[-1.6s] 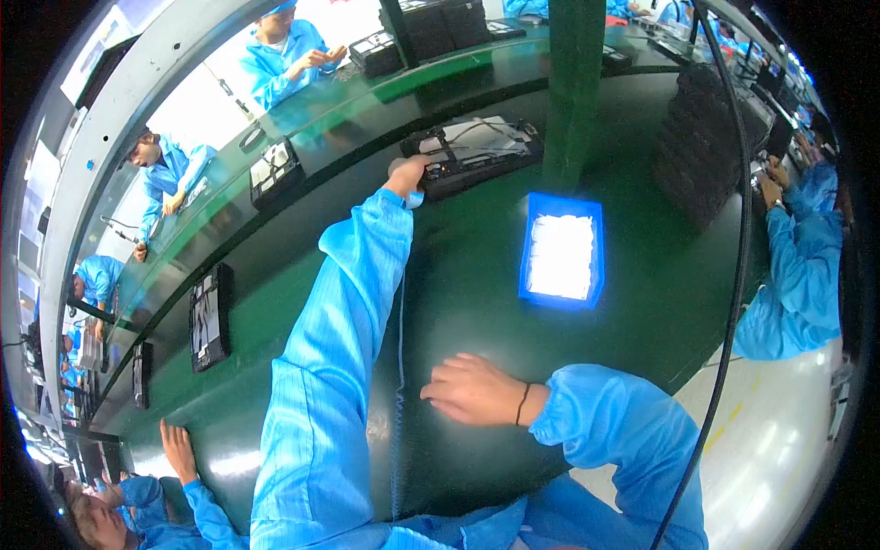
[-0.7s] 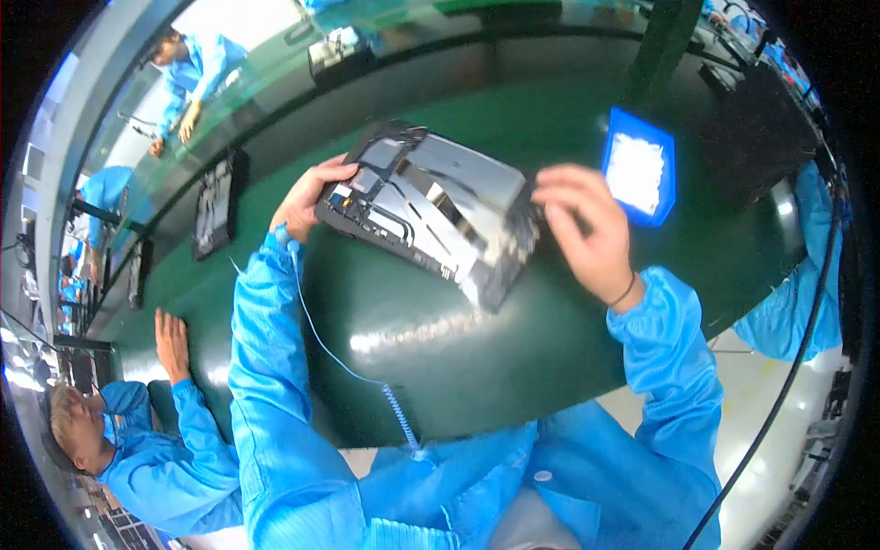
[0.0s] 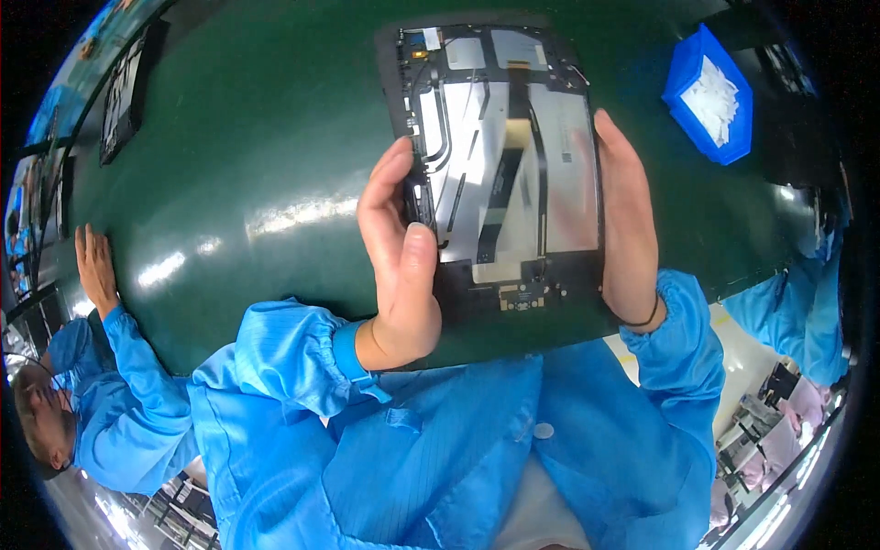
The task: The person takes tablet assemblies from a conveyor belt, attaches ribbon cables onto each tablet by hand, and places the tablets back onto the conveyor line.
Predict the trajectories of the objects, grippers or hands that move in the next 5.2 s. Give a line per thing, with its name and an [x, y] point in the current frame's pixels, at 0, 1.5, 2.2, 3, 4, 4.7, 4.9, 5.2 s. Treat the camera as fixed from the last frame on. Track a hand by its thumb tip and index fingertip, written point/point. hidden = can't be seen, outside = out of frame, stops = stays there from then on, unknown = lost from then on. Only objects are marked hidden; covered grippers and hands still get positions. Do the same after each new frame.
left hand: [428, 244]/[391, 144] [481, 168]/[475, 152] [493, 175]/[494, 125] [495, 262]/[522, 267] [497, 220]/[505, 220] [481, 184]/[484, 174] [488, 183]/[484, 175] [484, 178]/[479, 175]
right hand: [601, 189]/[591, 122] [743, 99]/[754, 86] [541, 315]/[525, 242] [552, 248]/[543, 239] [727, 114]/[749, 102] [524, 290]/[514, 267] [527, 282]/[517, 269] [531, 287]/[519, 272]

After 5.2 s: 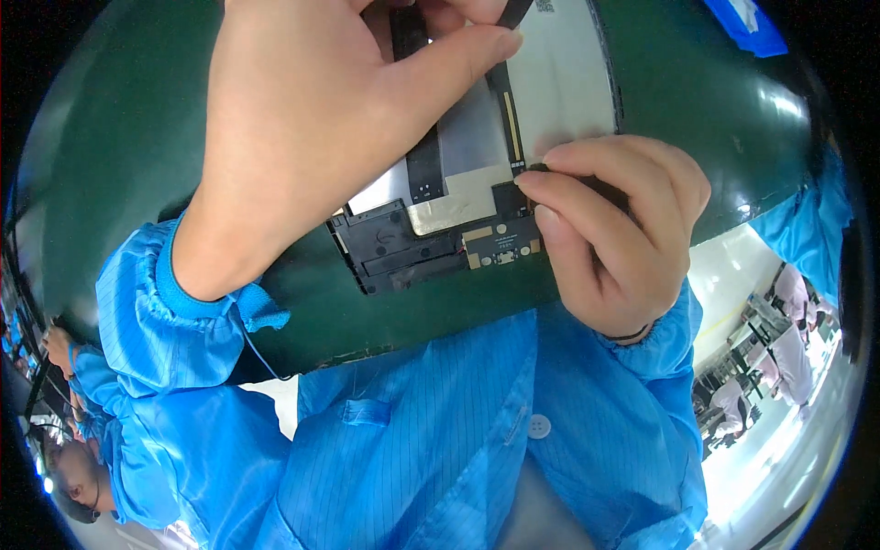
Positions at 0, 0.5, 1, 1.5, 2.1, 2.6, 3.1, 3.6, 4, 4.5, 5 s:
left hand: [461, 43]/[452, 31] [495, 43]/[478, 30] [493, 40]/[476, 31] [484, 41]/[467, 32] [475, 44]/[468, 29] [458, 4]/outside [253, 134]/[185, 48] [188, 6]/outside unknown
right hand: [557, 204]/[540, 185] [567, 195]/[554, 175] [565, 200]/[554, 179] [562, 197]/[551, 177] [544, 223]/[537, 196] [541, 262]/[559, 149] [598, 91]/[602, 16] unknown

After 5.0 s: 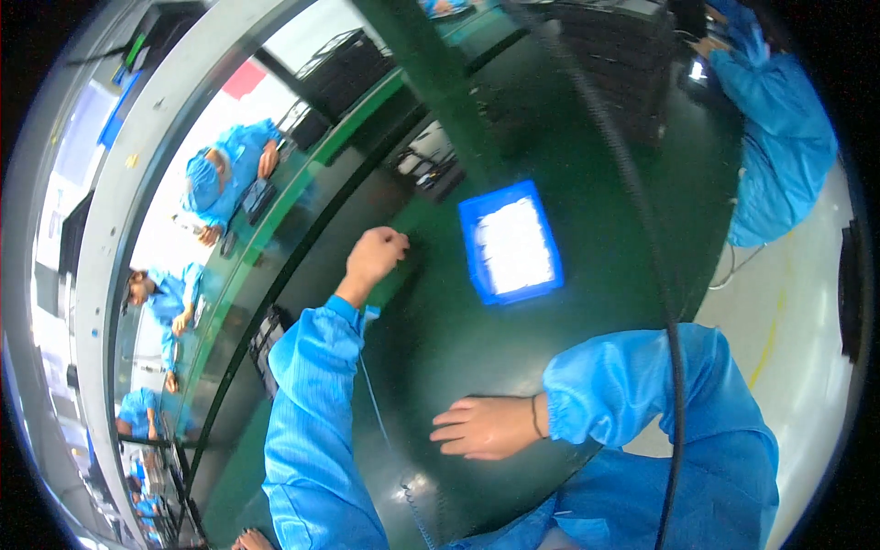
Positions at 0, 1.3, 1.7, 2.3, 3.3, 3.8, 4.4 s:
tablet assembly in black tray: [429, 158] [396, 198] [366, 331] [477, 406] stops
left hand: [403, 239]/[402, 248] [345, 220]/[352, 218] [308, 368]/[302, 349] [374, 353]/[374, 349] [471, 466]/[476, 466] [472, 396]/[459, 392] [466, 384]/[447, 370]
right hand: [469, 454]/[444, 447] [457, 441]/[435, 436] [468, 418]/[450, 423] [484, 346]/[467, 348] [490, 375]/[485, 368] [538, 301]/[523, 288] [507, 410]/[499, 391]

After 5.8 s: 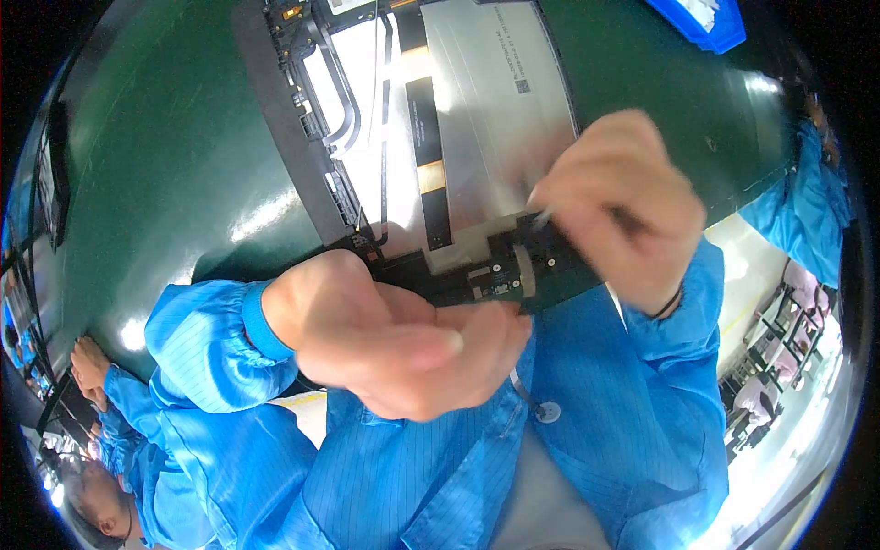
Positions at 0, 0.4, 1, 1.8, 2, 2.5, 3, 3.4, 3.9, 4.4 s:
left hand: [485, 334]/[499, 313] [465, 134]/[484, 122] [524, 126]/[545, 106] [539, 101]/[544, 95] [516, 104]/[528, 97] [532, 106]/[537, 94] [504, 109]/[523, 93] [510, 107]/[484, 96] [511, 109]/[507, 55] [507, 104]/[508, 33]
right hand: [576, 202]/[562, 188] [726, 53]/[738, 37] [583, 251]/[582, 230] [595, 237]/[592, 220] [586, 241]/[580, 225] [592, 241]/[587, 226] [569, 250]/[567, 226] [510, 265]/[533, 181] [513, 279]/[527, 201] [524, 300]/[529, 241]

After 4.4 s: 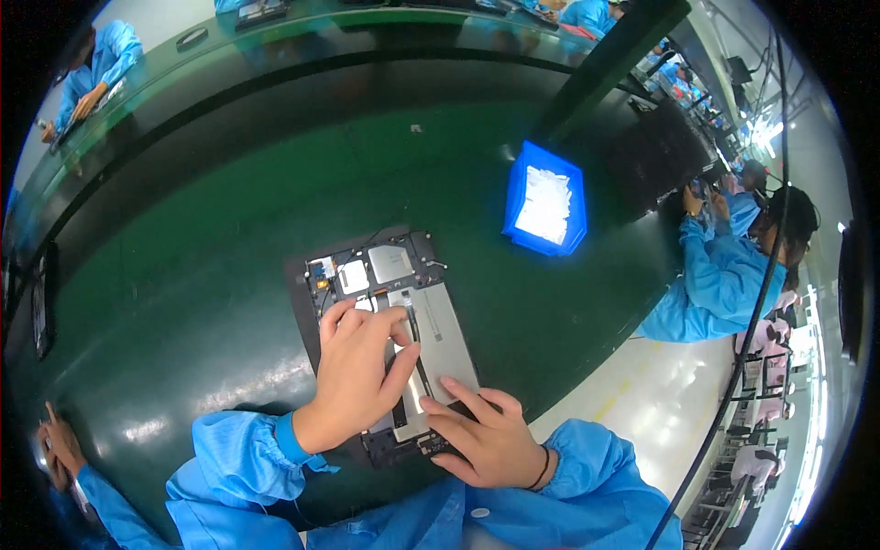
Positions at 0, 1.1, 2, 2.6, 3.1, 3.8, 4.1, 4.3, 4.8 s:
tablet assembly in black tray: [389, 341] [405, 350] [370, 216] [258, 145] stops
left hand: [411, 352]/[407, 318] [274, 361]/[258, 322] [273, 291]/[268, 227] [205, 146]/[193, 135] [416, 276]/[435, 275] [447, 267]/[459, 266] [457, 268]/[468, 266] [459, 265]/[470, 264] [444, 263]/[461, 263]
right hand: [438, 451]/[433, 418] [439, 395]/[459, 322] [404, 318]/[412, 236] [388, 352]/[364, 329] [400, 345]/[387, 343] [433, 330]/[417, 328] [443, 322]/[427, 321] [446, 318]/[430, 315] [434, 321]/[419, 319]

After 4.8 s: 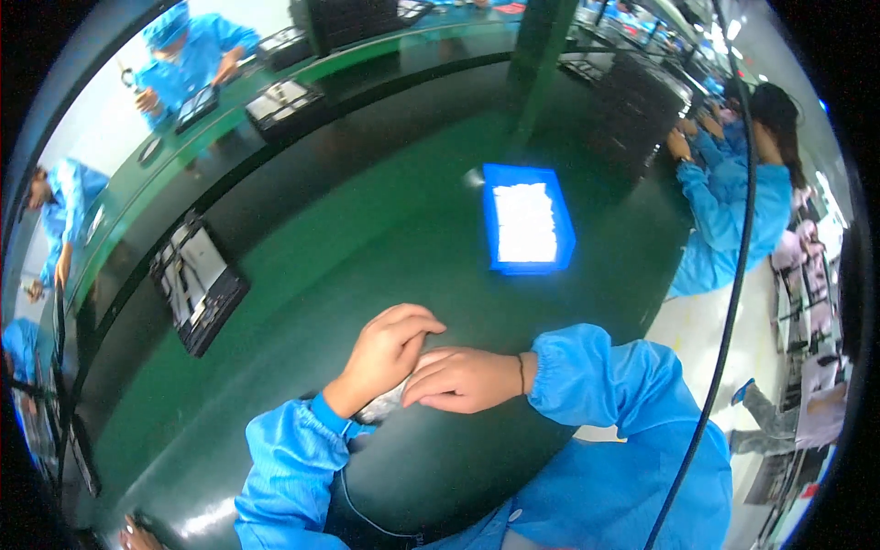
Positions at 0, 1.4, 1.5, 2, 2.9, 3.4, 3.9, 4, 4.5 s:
left hand: [420, 334]/[438, 329] [411, 333]/[430, 328] [412, 330]/[430, 325] [423, 328]/[439, 324] [417, 329]/[436, 323] [416, 328]/[434, 323] [422, 327]/[439, 322] [421, 327]/[439, 322] [436, 322]/[450, 318]
right hand: [425, 403]/[409, 405] [418, 410]/[405, 412] [420, 409]/[405, 411] [427, 399]/[412, 398] [424, 400]/[411, 400] [423, 399]/[410, 402] [427, 395]/[411, 396] [428, 397]/[411, 397] [439, 386]/[421, 387]

